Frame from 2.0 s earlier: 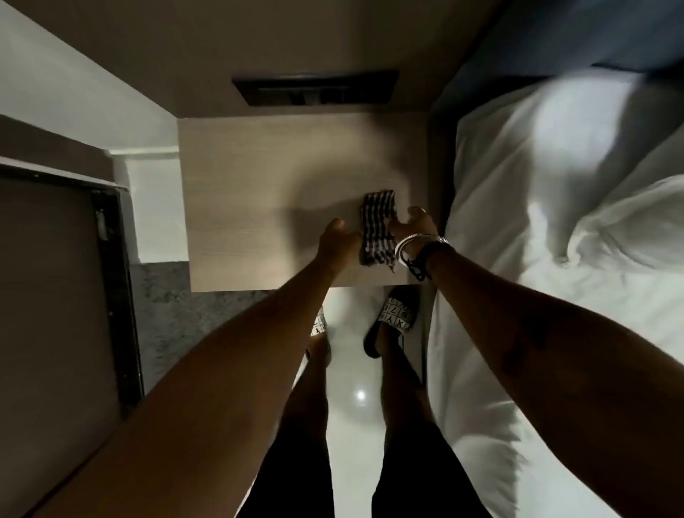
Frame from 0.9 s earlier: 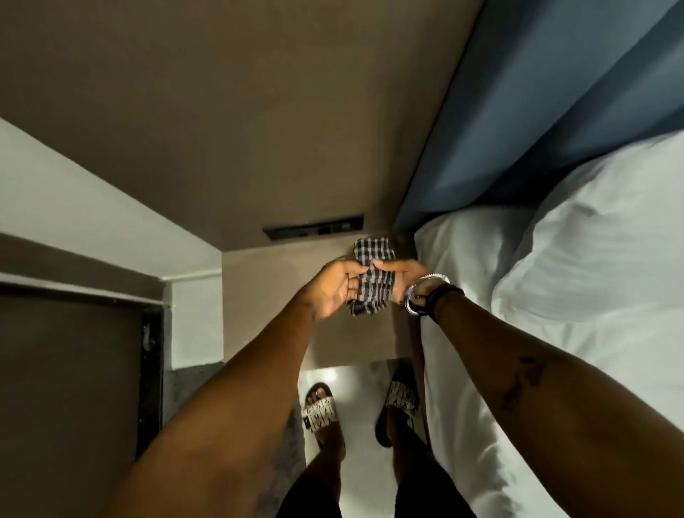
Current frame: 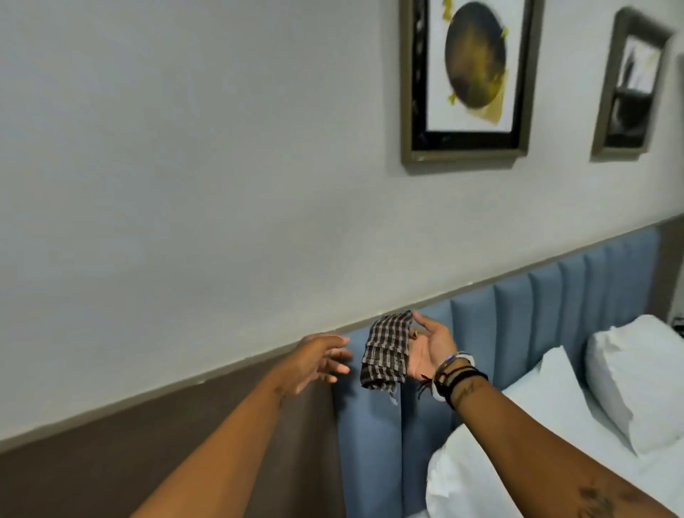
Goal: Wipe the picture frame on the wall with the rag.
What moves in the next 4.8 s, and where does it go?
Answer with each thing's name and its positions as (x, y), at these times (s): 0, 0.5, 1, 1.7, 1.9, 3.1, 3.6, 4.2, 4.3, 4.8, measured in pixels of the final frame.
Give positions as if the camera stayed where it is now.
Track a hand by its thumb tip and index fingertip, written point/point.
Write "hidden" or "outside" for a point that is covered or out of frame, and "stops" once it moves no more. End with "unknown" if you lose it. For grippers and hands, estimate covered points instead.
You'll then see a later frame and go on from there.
black and white checkered rag: (387, 351) (432, 164) (427, 40) (426, 82) (426, 74) (442, 48) (428, 106) (441, 144) (453, 141) (433, 143)
left hand: (347, 341)/(350, 344) (391, 134)/(382, 165) outside outside outside outside (431, 58)/outside (426, 70)/outside stops
right hand: (407, 313)/(389, 327) (436, 132)/(455, 139) (382, 41)/(429, 32) (390, 95)/(423, 61) (395, 87)/(422, 55) (395, 14)/outside (399, 126)/(422, 92) (441, 159)/(443, 138) (453, 153)/(457, 137) (420, 146)/(420, 142)

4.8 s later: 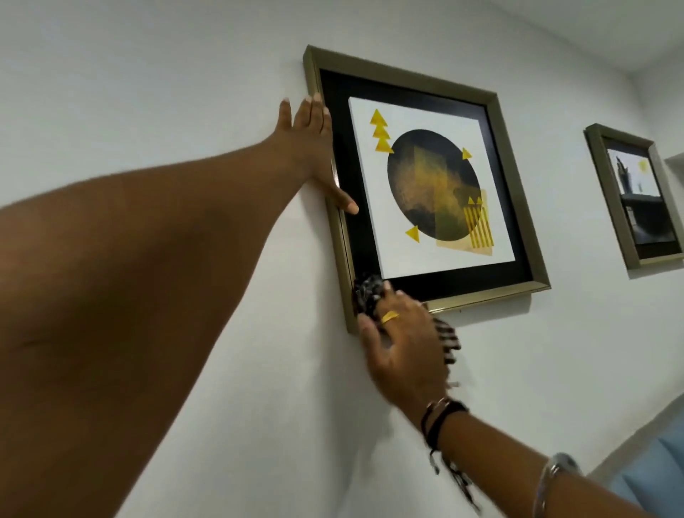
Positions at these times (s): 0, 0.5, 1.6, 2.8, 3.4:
black and white checkered rag: (390, 304) (364, 291) (353, 194) (460, 283) (415, 297)
left hand: (358, 210)/(323, 106) (361, 195)/(323, 106) (363, 141)/(324, 105) (350, 213)/(322, 107) (351, 215)/(323, 111)
right hand: (366, 315)/(375, 300) (325, 277)/(340, 274) (315, 199)/(346, 170) (439, 305)/(467, 269) (381, 299)/(418, 280)

